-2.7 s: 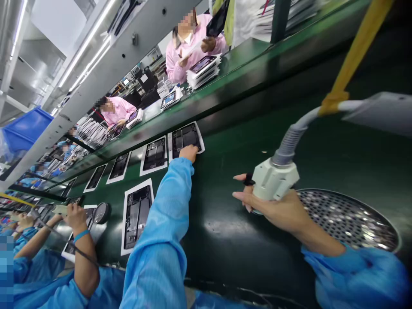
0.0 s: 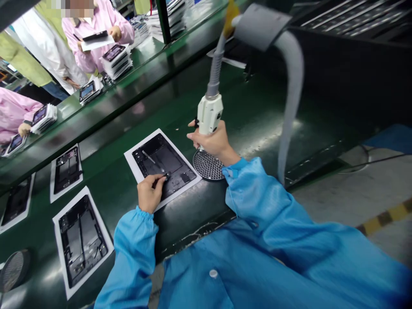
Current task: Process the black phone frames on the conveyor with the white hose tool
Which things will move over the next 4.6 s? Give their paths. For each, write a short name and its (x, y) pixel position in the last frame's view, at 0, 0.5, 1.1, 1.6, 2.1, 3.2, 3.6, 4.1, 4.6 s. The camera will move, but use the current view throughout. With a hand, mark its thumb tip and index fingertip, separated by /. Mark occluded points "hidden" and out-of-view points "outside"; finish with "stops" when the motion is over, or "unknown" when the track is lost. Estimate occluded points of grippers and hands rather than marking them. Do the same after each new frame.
white electric screwdriver with gray hose: (209, 114) (218, 111) (219, 111) (220, 110) (188, 140) (219, 119) (223, 118) (220, 118) (219, 119)
left hand: (164, 177)/(165, 176) (164, 176)/(164, 176) (176, 185)/(176, 186) (177, 186)/(178, 188) (179, 185)/(179, 183) (179, 188)/(179, 185) (176, 187)/(173, 182) stops
right hand: (188, 134)/(191, 127) (186, 134)/(193, 128) (186, 134)/(194, 128) (185, 135)/(195, 129) (162, 165)/(166, 156) (182, 148)/(189, 140) (190, 141)/(195, 132) stops

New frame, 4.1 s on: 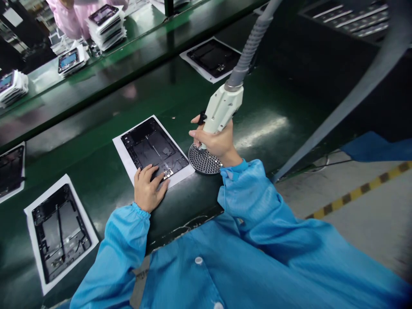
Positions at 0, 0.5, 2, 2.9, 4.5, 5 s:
white electric screwdriver with gray hose: (222, 108) (221, 110) (178, 141) (195, 132) (159, 141) (177, 127)
black device frame on white sheet: (153, 152) (153, 152) (153, 152) (150, 159) (79, 133) (79, 133)
black device frame on white sheet: (214, 58) (214, 58) (214, 58) (214, 58) (214, 58) (183, 67)
left hand: (167, 180)/(164, 175) (166, 180)/(162, 175) (172, 182)/(170, 172) (127, 175)/(128, 184) (165, 116)/(163, 116) (166, 97)/(169, 99)
right hand: (188, 131)/(193, 123) (188, 132)/(192, 125) (149, 166)/(153, 153) (164, 153)/(167, 145) (173, 146)/(166, 161) unknown

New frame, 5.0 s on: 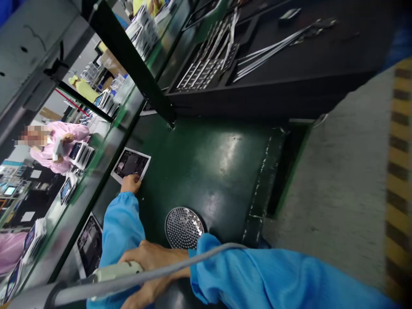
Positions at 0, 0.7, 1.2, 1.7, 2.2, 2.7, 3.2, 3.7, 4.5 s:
white electric screwdriver with gray hose: (129, 260) (141, 225) (160, 195) (159, 199) (158, 200) (156, 201) (156, 199) (156, 198) (142, 232)
black device frame on white sheet: (131, 165) (140, 243) (143, 250) (145, 246) stops
left hand: (137, 181)/(141, 180) (154, 286)/(159, 276) (168, 277)/(172, 270) (170, 281)/(175, 272) (171, 282)/(173, 274) (149, 284)/(151, 278) (161, 276)/(160, 276) (167, 272)/(169, 270) (170, 273)/(174, 262)

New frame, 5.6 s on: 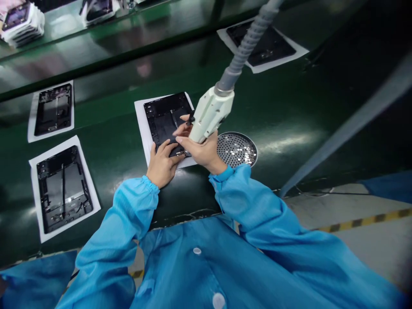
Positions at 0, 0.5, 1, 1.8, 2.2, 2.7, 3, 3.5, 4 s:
white electric screwdriver with gray hose: (210, 114) (283, 73) (269, 79) (257, 84) (272, 78) (204, 108) (199, 116) (202, 120) (202, 119)
left hand: (178, 161)/(185, 157) (177, 160)/(181, 155) (176, 159)/(173, 149) (175, 159)/(172, 149) (176, 158)/(173, 149) (180, 161)/(180, 153) stops
right hand: (175, 138)/(181, 122) (216, 105)/(227, 99) (215, 108)/(224, 101) (211, 109)/(221, 102) (213, 106)/(224, 99) (168, 135)/(173, 124) (165, 141)/(172, 131) (163, 147)/(172, 134) (164, 147)/(173, 138)

